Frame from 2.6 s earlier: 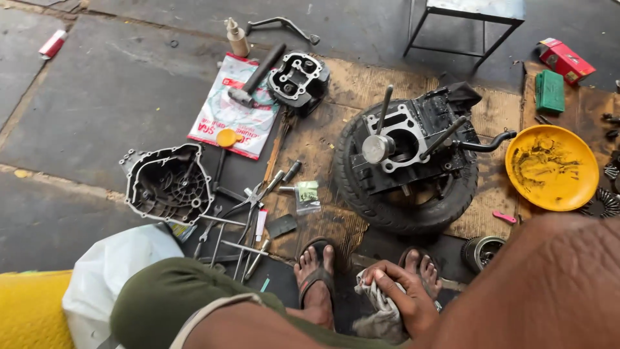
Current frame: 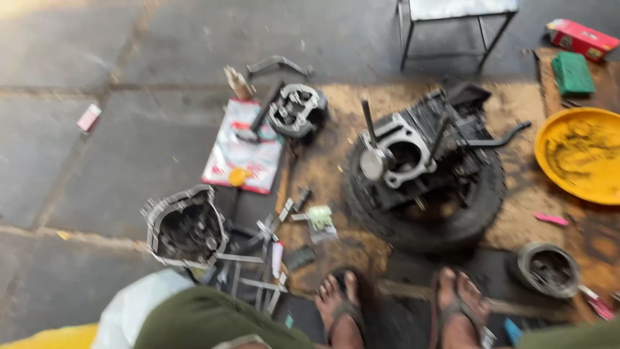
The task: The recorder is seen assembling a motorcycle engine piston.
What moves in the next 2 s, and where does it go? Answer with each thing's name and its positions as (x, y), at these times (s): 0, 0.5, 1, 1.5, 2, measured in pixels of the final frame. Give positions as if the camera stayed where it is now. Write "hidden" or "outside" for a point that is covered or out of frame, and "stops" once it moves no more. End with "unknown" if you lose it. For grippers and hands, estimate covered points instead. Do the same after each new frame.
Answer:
dirty grey cloth rag: hidden hidden (619, 263) (430, 211) (411, 184)

